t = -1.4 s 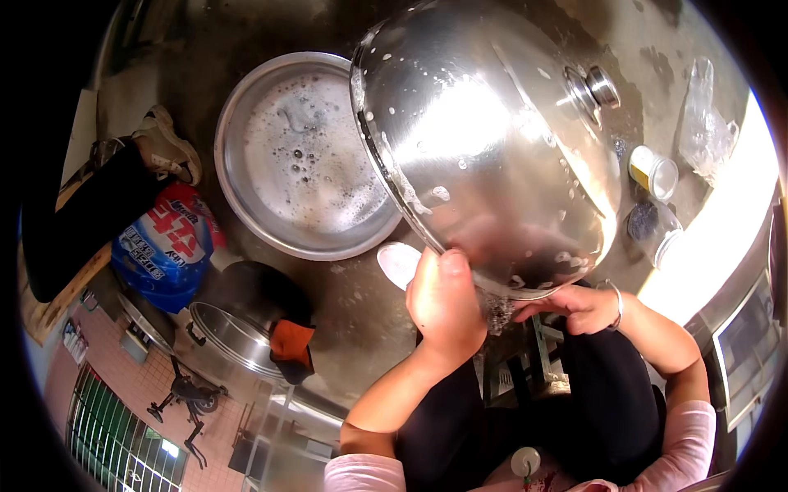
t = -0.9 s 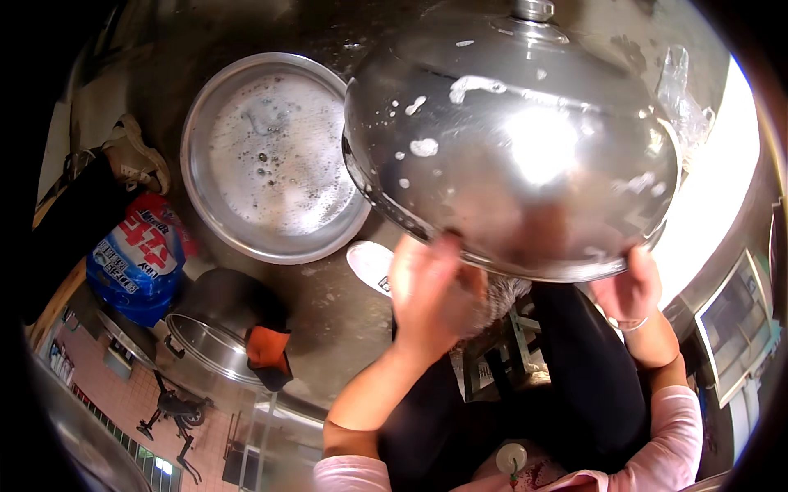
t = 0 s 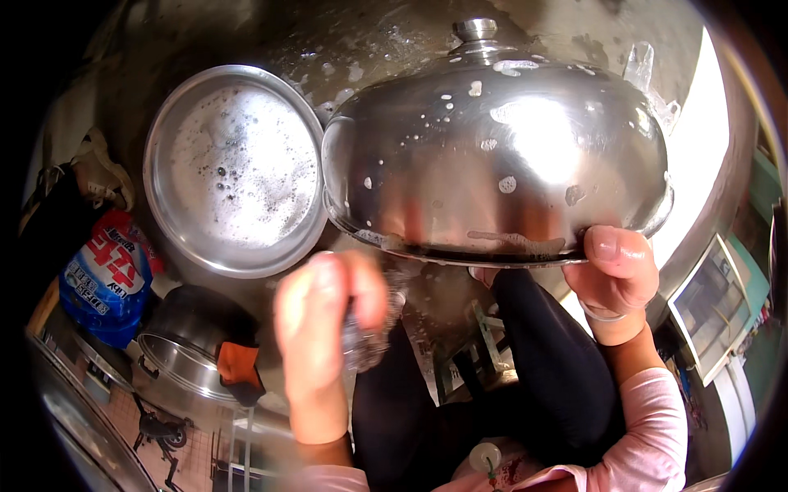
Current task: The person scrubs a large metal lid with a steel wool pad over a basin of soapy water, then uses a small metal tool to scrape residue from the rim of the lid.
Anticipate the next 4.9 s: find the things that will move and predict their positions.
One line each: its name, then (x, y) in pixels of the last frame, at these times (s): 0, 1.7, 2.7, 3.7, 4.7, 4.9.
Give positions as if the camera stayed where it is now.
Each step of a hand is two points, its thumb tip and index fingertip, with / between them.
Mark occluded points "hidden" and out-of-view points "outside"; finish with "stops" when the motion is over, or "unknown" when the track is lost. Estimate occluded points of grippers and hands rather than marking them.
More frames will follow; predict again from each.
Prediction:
large domed steel lid: (497, 157) (497, 181) (487, 180) (488, 182) (473, 176) (464, 173)
steel wool pad: (367, 335) hidden (359, 252) hidden (313, 249) (346, 250)
left hand: (314, 257)/(367, 316) (416, 301)/(429, 290) (349, 254)/(353, 247) (395, 299)/(393, 282) (332, 256)/(338, 242) (355, 263)/(360, 264)
right hand: (624, 250)/(567, 180) (541, 277)/(502, 233) (612, 248)/(578, 260) (586, 249)/(536, 221) (559, 284)/(480, 291) (540, 272)/(469, 240)

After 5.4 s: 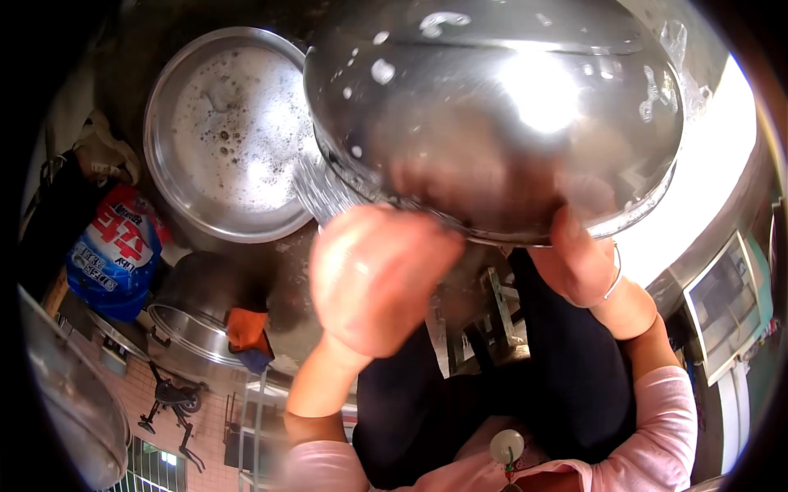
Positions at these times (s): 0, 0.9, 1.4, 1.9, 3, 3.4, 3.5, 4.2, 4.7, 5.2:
large domed steel lid: (495, 111) (490, 107) (492, 108) (492, 109) (498, 109) (498, 102) (492, 98) (491, 92) stops
steel wool pad: (325, 191) (386, 218) (418, 230) (403, 202) (417, 235) (426, 230) (429, 239) (321, 244) (282, 158) (337, 178)
left hand: (419, 233)/(438, 235) (407, 211)/(416, 210) (428, 223)/(441, 224) (414, 219)/(421, 209) (425, 222)/(434, 219) (421, 233)/(416, 221) (433, 227)/(427, 207) (298, 240)/(273, 226) (299, 167)/(280, 145) (345, 191)/(328, 172)
right hand: (557, 217)/(496, 187) (563, 207)/(505, 162) (535, 212)/(498, 166) (516, 222)/(490, 178) (546, 204)/(530, 138) (552, 200)/(533, 139) (553, 199)/(531, 141) (547, 190)/(530, 149) (552, 197)/(515, 135) (561, 177)/(513, 135)

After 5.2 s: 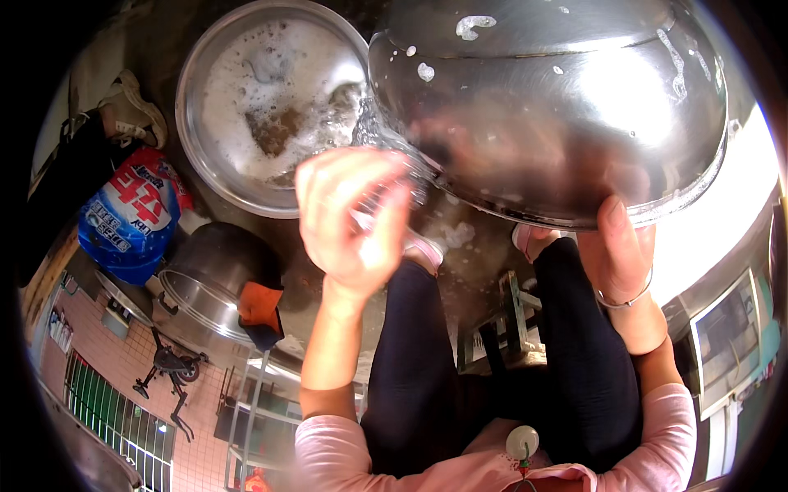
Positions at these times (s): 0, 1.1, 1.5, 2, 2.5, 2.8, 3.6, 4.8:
large domed steel lid: (548, 96) (551, 107) (555, 111) (551, 109) (526, 91) (520, 87) (520, 98) (508, 98)
steel wool pad: (388, 160) (472, 228) (467, 231) (345, 190) (335, 145) (354, 146) (377, 191) (381, 212)
left hand: (393, 174)/(380, 152) (495, 242)/(515, 224) (461, 210)/(473, 200) (333, 187)/(318, 178) (331, 154)/(303, 133) (327, 167)/(304, 144) (383, 157)/(393, 138) (356, 198)/(338, 195)
right hand: (611, 190)/(565, 142) (584, 207)/(564, 139) (574, 201)/(543, 169) (627, 187)/(568, 133) (647, 192)/(560, 158) (661, 180)/(569, 166) (564, 205)/(510, 136) (508, 220)/(485, 202)

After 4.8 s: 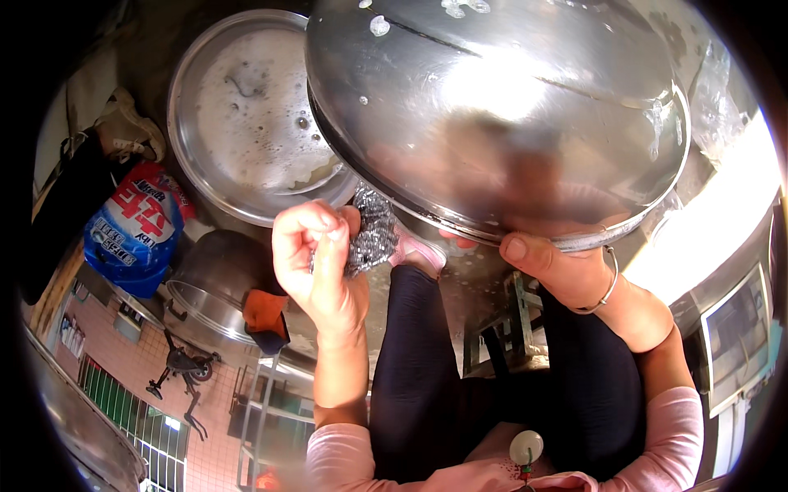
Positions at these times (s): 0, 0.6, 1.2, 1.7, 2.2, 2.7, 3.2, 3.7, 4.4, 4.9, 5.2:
large domed steel lid: (497, 105) (495, 104) (496, 103) (500, 88) (499, 71) (482, 88) (495, 79) (488, 86) (485, 90) stops
steel wool pad: (367, 231) (377, 235) (382, 236) (406, 259) (392, 239) (369, 203) (328, 190) (337, 154) (321, 150) (349, 186) (323, 149)
left hand: (341, 219)/(324, 216) (343, 187)/(340, 175) (348, 171)/(344, 153) (395, 201)/(388, 169) (344, 166)/(362, 176) (305, 200)/(326, 192) (218, 196)/(268, 192) (348, 159)/(341, 138) (320, 156)/(318, 146) (354, 189)/(313, 181) (408, 171)/(368, 174)
right hand: (498, 239)/(475, 219) (486, 237)/(466, 227) (473, 246)/(450, 243) (464, 249)/(428, 243) (475, 226)/(445, 237) (492, 206)/(439, 194) (489, 207)/(446, 193) (490, 208)/(446, 186) (489, 205)/(445, 199) (482, 204)/(438, 198) (484, 195)/(441, 198)

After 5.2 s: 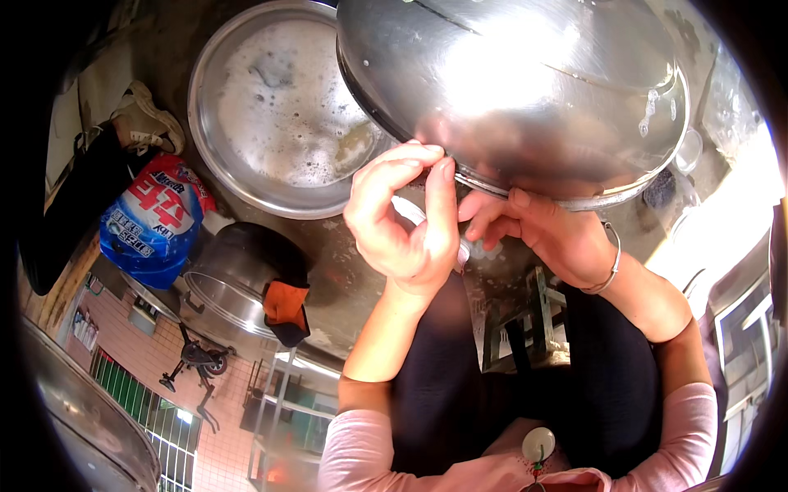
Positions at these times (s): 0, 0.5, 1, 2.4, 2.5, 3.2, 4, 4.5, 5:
large domed steel lid: (512, 80) (521, 74) (518, 79) (521, 76) (522, 76) (538, 61) (551, 59) (546, 73) (553, 69)
steel wool pad: (354, 136) (325, 104) (355, 115) (363, 96) (363, 96) (387, 98) (449, 147) (443, 162) (435, 181)
left hand: (442, 158)/(406, 159) (299, 124)/(282, 120) (354, 124)/(351, 92) (369, 95)/(366, 85) (370, 95)/(366, 84) (379, 73)/(398, 75) (445, 125)/(456, 125) (475, 146)/(492, 123) (510, 160)/(521, 149)
right hand: (517, 184)/(474, 186) (537, 170)/(488, 167) (528, 170)/(484, 161) (529, 170)/(488, 161) (530, 169)/(489, 160) (528, 173)/(501, 153) (534, 175)/(493, 180) (624, 191)/(594, 150) (590, 184)/(579, 153)

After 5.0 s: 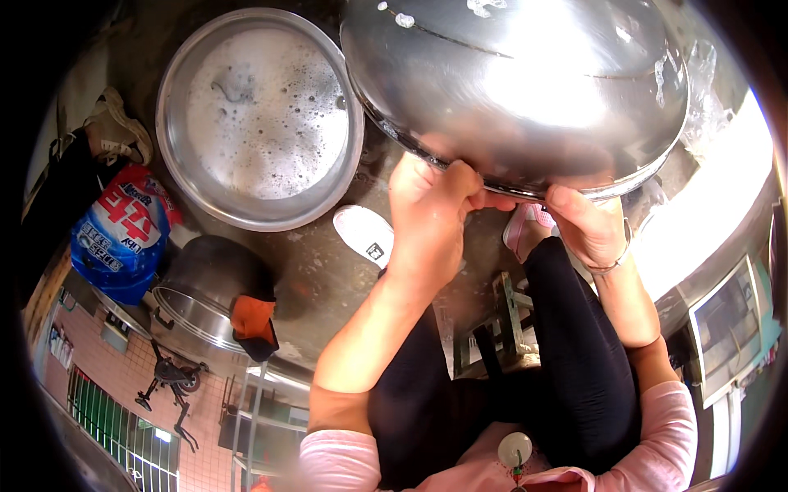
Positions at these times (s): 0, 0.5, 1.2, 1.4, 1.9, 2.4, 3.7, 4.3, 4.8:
large domed steel lid: (515, 76) (594, 111) (521, 196) (530, 189) (567, 121) (515, 108) (519, 96) (548, 102) (543, 107)
steel wool pad: (394, 191) (382, 217) (398, 222) (356, 148) (328, 150) (313, 147) (340, 103) (418, 37) outside
left hand: (470, 168)/(481, 157) (321, 175)/(333, 158) (463, 181)/(456, 51) (404, 74)/(395, 47) (363, 10)/(359, 23) (257, 85)/(271, 92) (360, 73)/(345, 51) (461, 9)/outside outside
right hand: (552, 188)/(541, 159) (721, 212)/(712, 209) (560, 252)/(581, 243) (602, 221)/(622, 225) (718, 84)/(705, 130) outside/(588, 50) (629, 21)/(607, 8) (622, 31)/(602, 17) (624, 27)/(597, 14)

